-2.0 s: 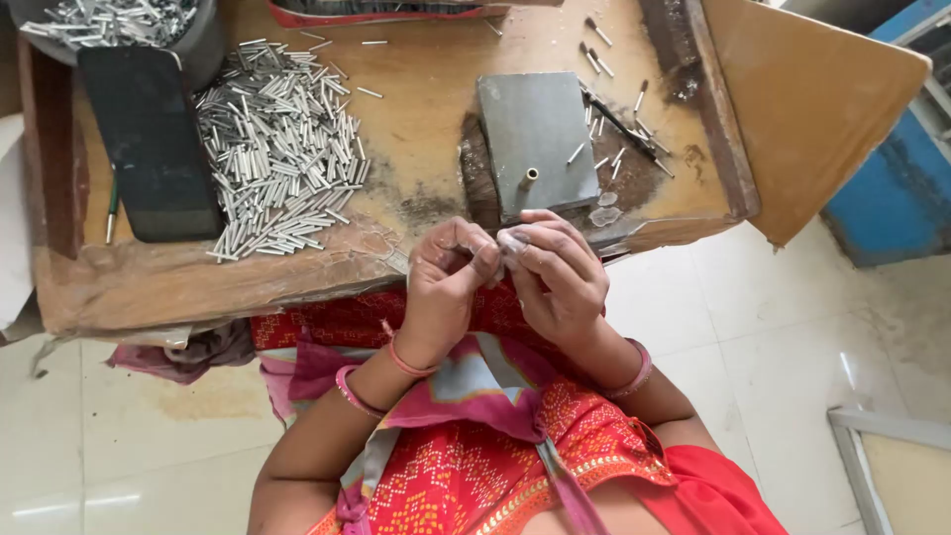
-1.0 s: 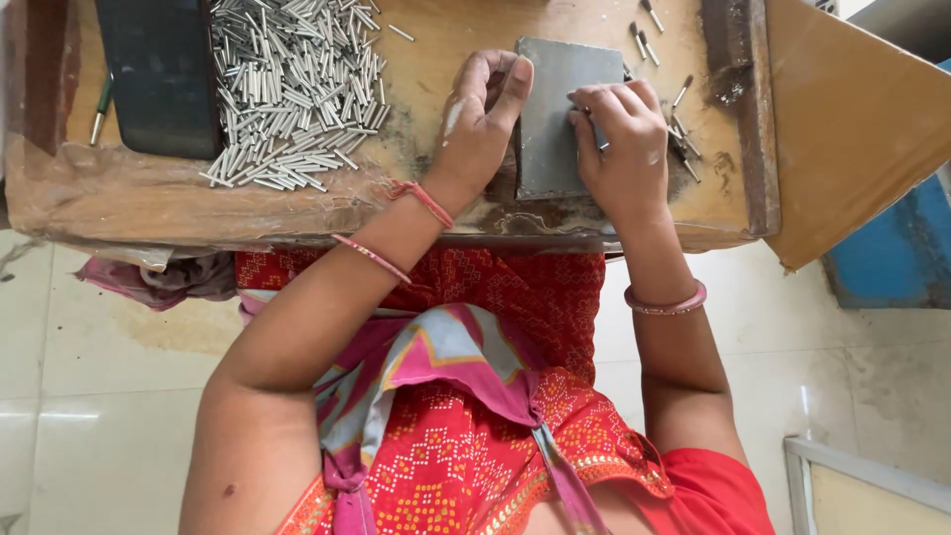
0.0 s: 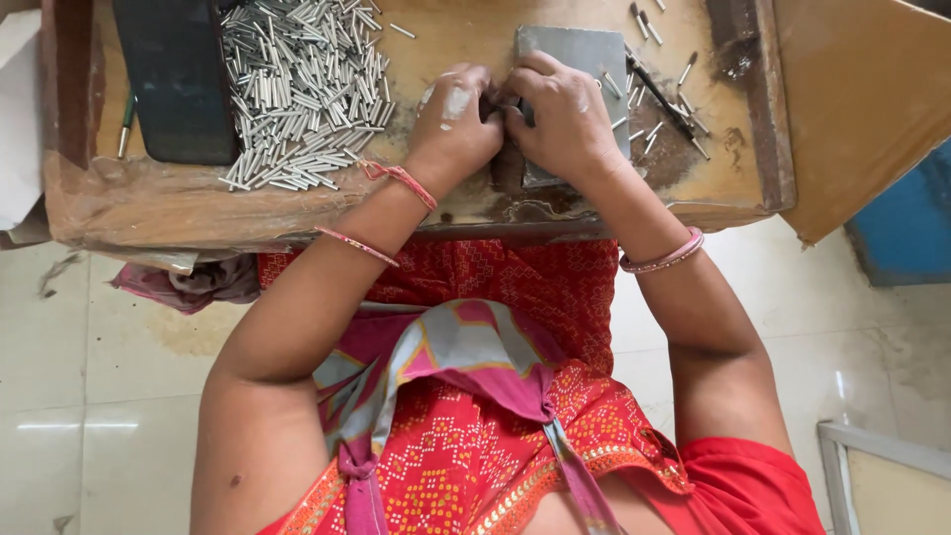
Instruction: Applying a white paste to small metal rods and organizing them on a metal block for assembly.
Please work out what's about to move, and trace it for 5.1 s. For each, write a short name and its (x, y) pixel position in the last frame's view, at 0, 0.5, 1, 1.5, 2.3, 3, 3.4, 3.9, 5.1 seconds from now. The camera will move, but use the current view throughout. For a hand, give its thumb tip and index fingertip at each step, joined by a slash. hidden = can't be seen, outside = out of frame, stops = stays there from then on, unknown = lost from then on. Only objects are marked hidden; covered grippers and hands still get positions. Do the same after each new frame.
small silver metal tube: hidden hidden hidden hidden (549, 204) (553, 229) (548, 242) (538, 244) (531, 249)
left hand: (497, 111)/(491, 92) (544, 209)/(550, 177) (552, 208)/(546, 214) (412, 19)/(414, 16) (531, 209)/(538, 195) (537, 248)/(549, 231) (539, 248)/(528, 243) (532, 249)/(521, 244) (525, 249)/(514, 245)
right hand: (512, 114)/(511, 90) (560, 193)/(560, 192) (558, 221)/(566, 203) (563, 216)/(567, 210) (570, 208)/(558, 207) (558, 248)/(558, 233) (573, 245)/(574, 235) (565, 250)/(564, 241) (537, 243)/(545, 232)

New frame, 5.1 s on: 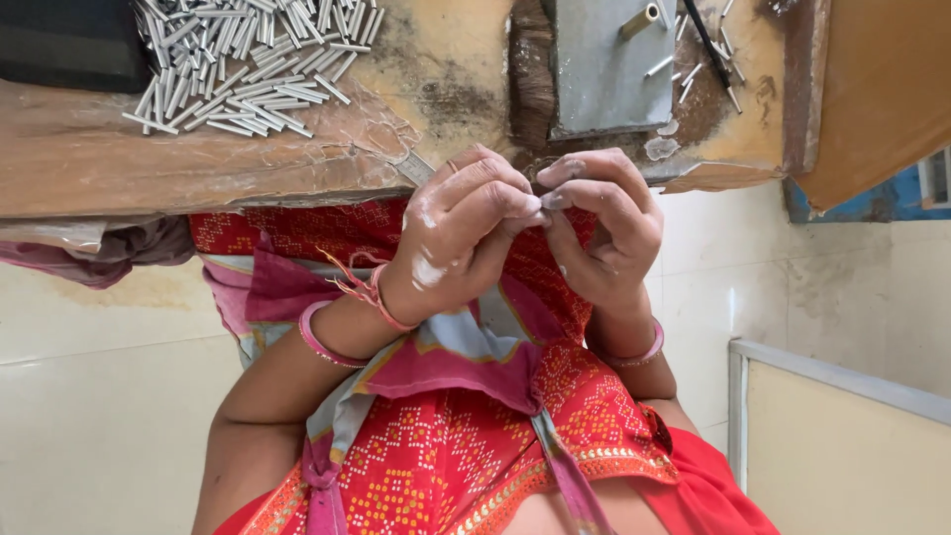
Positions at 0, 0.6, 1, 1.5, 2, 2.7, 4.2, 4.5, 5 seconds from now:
small silver metal tube: (541, 210) (532, 184) (557, 201) (560, 174) hidden hidden hidden hidden hidden
left hand: (534, 209)/(523, 207) (522, 189)/(503, 182) (546, 193)/(525, 195) (549, 173)/(526, 187) (512, 145)/(513, 54) (500, 105)/(517, 58) (443, 101)/(454, 83) (359, 61)/(367, 49) (538, 156)/(561, 142)
right hand: (545, 201)/(558, 189) (536, 187)/(555, 177) (560, 202)/(578, 195) (560, 169)/(572, 160) (678, 83)/(685, 74) (534, 91)/(543, 74) (550, 181)/(564, 172) (552, 180)/(560, 176) (571, 157)/(574, 148)

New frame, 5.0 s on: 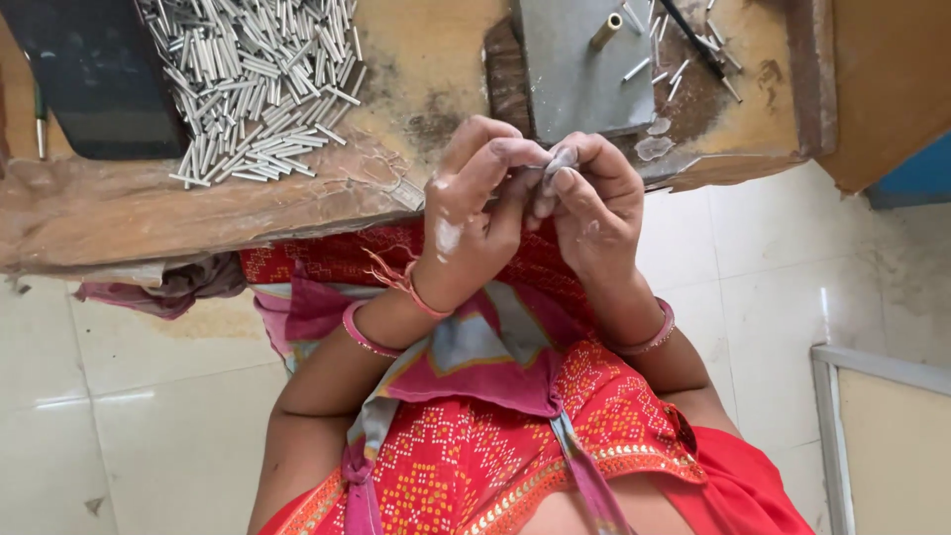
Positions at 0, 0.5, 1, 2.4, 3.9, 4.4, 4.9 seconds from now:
small silver metal tube: (541, 166) (546, 180) (552, 194) (554, 218) (576, 149) hidden hidden
left hand: (525, 173)/(540, 158) (541, 203)/(543, 173) (538, 216)/(554, 206) (547, 229)/(534, 215) (558, 148)/(542, 145) (502, 67)/(480, 51) (432, 54)/(454, 39)
right hand: (560, 171)/(563, 163) (580, 188)/(572, 176) (590, 212)/(595, 201) (571, 219)/(580, 207) (596, 147)/(605, 146) (505, 184)/(517, 166) (494, 149)/(488, 133)

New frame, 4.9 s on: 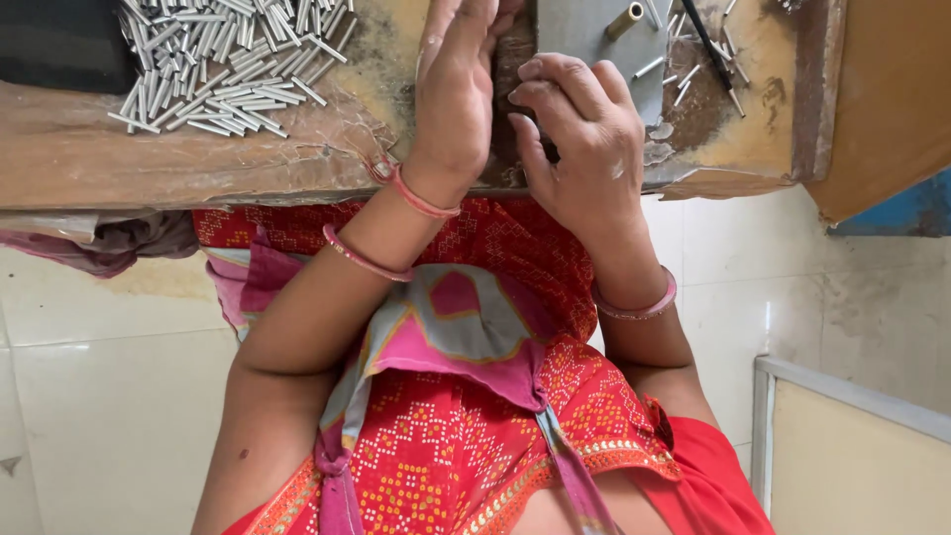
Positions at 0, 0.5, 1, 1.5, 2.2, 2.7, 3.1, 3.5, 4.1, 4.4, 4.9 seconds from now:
small silver metal tube: hidden hidden hidden (576, 180) (522, 160) (532, 174) hidden hidden hidden hidden hidden
left hand: (474, 2)/outside (524, 111)/(531, 79) (544, 163)/(567, 106) (562, 179)/(562, 173) (514, 161)/(516, 160) (516, 163)/(514, 162) (530, 178)/(520, 175) (344, 73)/(360, 54) (551, 165)/(580, 148) (569, 172)/(592, 152) (585, 209)/(599, 180)
right hand: (527, 120)/(525, 101) (553, 112)/(555, 94) (599, 163)/(595, 150) (559, 212)/(575, 184) (587, 170)/(589, 167) (534, 187)/(557, 154) (553, 185)/(565, 179) (552, 190)/(564, 185) (598, 171)/(595, 164) (604, 160)/(592, 156) (604, 222)/(597, 184)

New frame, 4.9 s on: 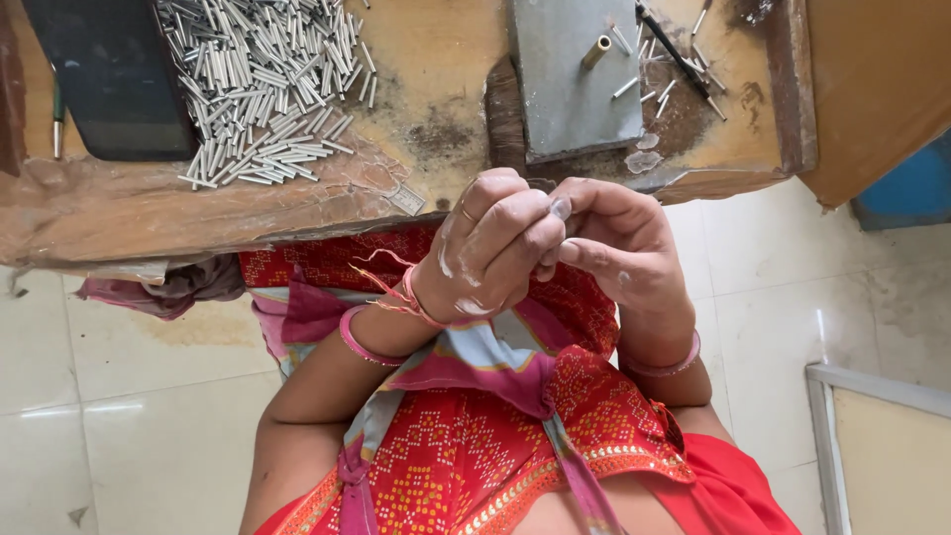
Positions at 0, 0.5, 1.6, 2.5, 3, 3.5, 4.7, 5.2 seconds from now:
small silver metal tube: hidden (558, 222) (556, 228) (565, 237) (565, 241) (498, 196) (533, 225) (546, 235)
left hand: (551, 234)/(556, 206) (548, 226)/(538, 221) (546, 231)/(543, 233) (561, 236)/(550, 233) (563, 238)/(545, 236) (496, 198)/(483, 201) (530, 229)/(515, 230) (538, 236)/(518, 240)
right hand: (572, 245)/(561, 210) (589, 230)/(594, 217) (568, 238)/(582, 230) (581, 242)/(586, 228) (573, 244)/(578, 230) (544, 209)/(555, 202) (537, 234)/(548, 219) (551, 238)/(566, 232)

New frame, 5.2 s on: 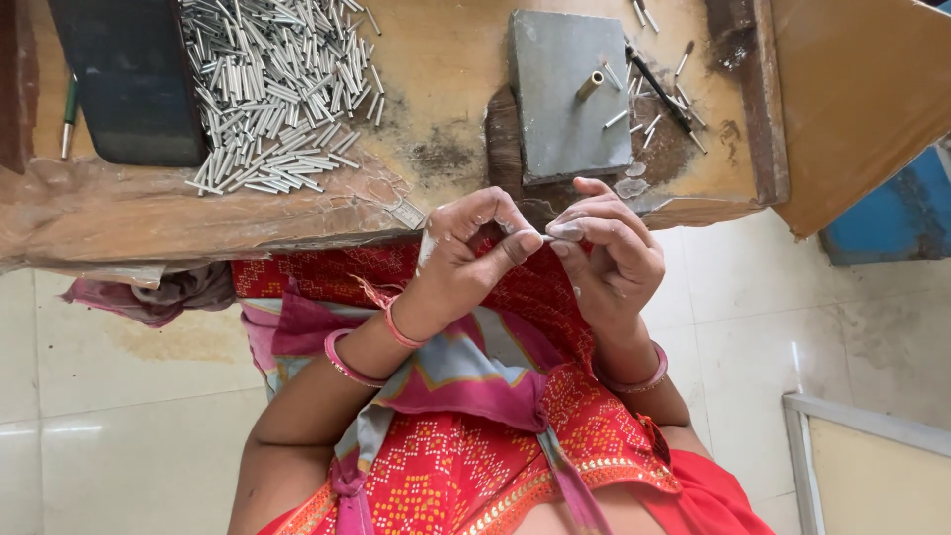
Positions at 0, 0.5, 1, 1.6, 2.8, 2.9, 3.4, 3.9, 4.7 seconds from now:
small silver metal tube: (544, 236) (556, 249) (539, 228) (529, 224) (544, 255) (549, 264) (551, 299) (550, 290) (549, 260)
left hand: (536, 237)/(515, 242) (552, 248)/(531, 250) (535, 232)/(519, 236) (519, 225)/(504, 238) (537, 254)/(514, 260) (541, 264)/(518, 270) (545, 302)/(522, 297) (543, 287)/(520, 281) (546, 261)/(528, 267)
right hand: (549, 239)/(564, 233) (562, 246)/(575, 242) (542, 245)/(555, 228) (512, 265)/(544, 221) (556, 259)/(560, 258) (563, 268)/(567, 271) (568, 308)/(560, 299) (559, 288)/(550, 296) (553, 270)/(561, 253)

